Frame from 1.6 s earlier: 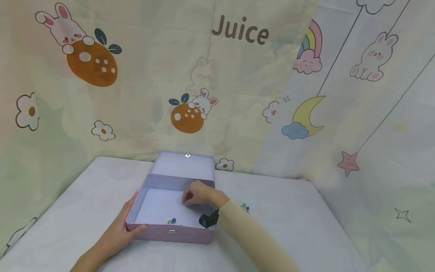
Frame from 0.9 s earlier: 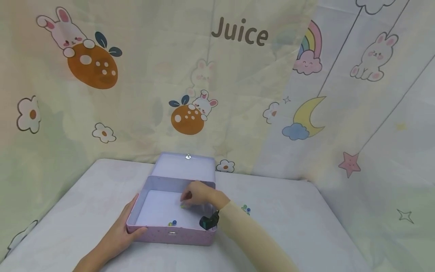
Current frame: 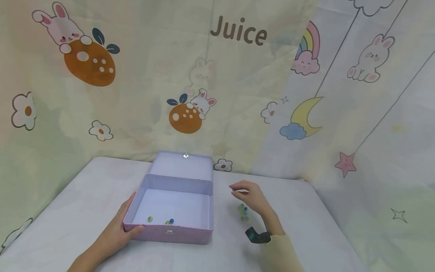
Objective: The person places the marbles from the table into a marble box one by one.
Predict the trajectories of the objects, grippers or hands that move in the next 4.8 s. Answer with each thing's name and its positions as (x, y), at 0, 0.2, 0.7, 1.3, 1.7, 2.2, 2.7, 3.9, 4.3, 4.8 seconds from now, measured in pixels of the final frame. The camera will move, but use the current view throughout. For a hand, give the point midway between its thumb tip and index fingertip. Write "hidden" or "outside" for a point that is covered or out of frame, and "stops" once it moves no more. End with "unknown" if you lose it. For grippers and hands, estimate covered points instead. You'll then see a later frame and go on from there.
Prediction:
blue glass marble: (246, 209) (246, 209) (246, 209) (246, 208) (246, 207) (247, 207) (246, 206) (209, 190) (189, 204) (184, 204)
right hand: (232, 192) (237, 194) (244, 200) (247, 206) (247, 208) (248, 208) (247, 206) (209, 192) (191, 207) (185, 206)

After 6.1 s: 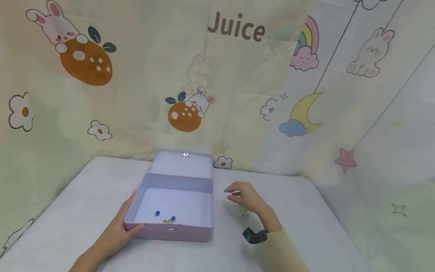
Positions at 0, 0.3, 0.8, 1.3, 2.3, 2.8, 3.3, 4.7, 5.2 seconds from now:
teal glass marble: (243, 203) (243, 203) (242, 202) (242, 202) (227, 196) (201, 194) (184, 201) (161, 209) (161, 209)
right hand: (228, 196) (243, 202) (244, 205) (244, 205) (228, 198) (202, 196) (187, 204) (183, 191) (231, 191)

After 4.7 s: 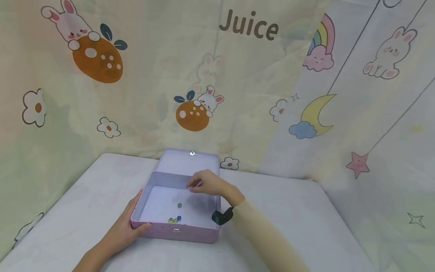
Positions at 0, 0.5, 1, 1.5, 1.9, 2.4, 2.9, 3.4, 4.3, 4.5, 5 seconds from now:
dark teal glass marble: (252, 213) (252, 213) (252, 213) (252, 211) (253, 211) (253, 210) (252, 208) (244, 204) (204, 199) (198, 206) (189, 205)
right hand: (190, 191) (239, 193) (253, 210) (252, 212) (254, 212) (254, 211) (253, 209) (245, 206) (205, 201) (200, 206) (192, 206)

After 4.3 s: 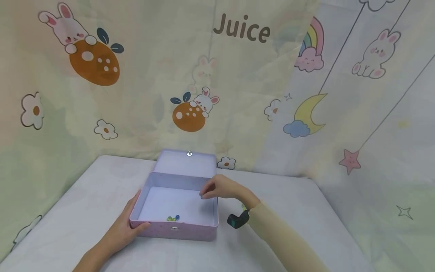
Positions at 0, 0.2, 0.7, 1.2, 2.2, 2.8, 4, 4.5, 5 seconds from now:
dark teal glass marble: (201, 196) (196, 203) (187, 203) (183, 201) (162, 214) (162, 214) hidden hidden hidden
green glass marble: (251, 215) (251, 215) (251, 215) (251, 215) (251, 215) (251, 215) (249, 214) (247, 212) (234, 207)
right hand: (203, 199) (198, 205) (190, 205) (185, 204) (243, 198) (252, 215) (251, 218) (250, 215) (236, 209)

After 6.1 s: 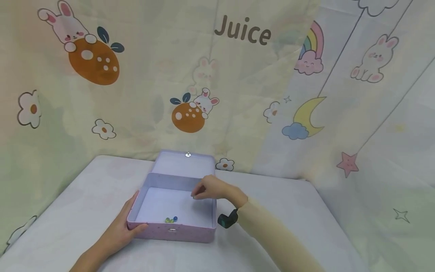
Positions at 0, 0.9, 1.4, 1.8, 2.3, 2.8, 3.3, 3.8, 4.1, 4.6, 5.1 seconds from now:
green glass marble: (193, 196) (178, 198) (167, 206) (167, 206) (167, 206) hidden hidden hidden hidden hidden hidden
right hand: (194, 199) (182, 204) (183, 193) (215, 184) (239, 196) (240, 202) (240, 206) (238, 206) stops

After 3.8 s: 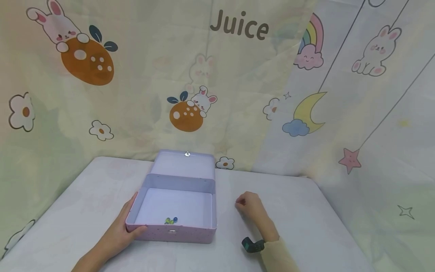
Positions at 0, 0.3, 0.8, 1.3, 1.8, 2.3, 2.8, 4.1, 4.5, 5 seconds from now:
clear grey-green glass marble: (237, 206) (237, 205) (236, 205) (236, 204) (232, 201) (229, 198) (209, 194) (182, 203) (175, 201) (161, 217)
right hand: (238, 206) (238, 209) (238, 208) (237, 207) (234, 204) (229, 200) (209, 197) (183, 206) (177, 204) (214, 188)

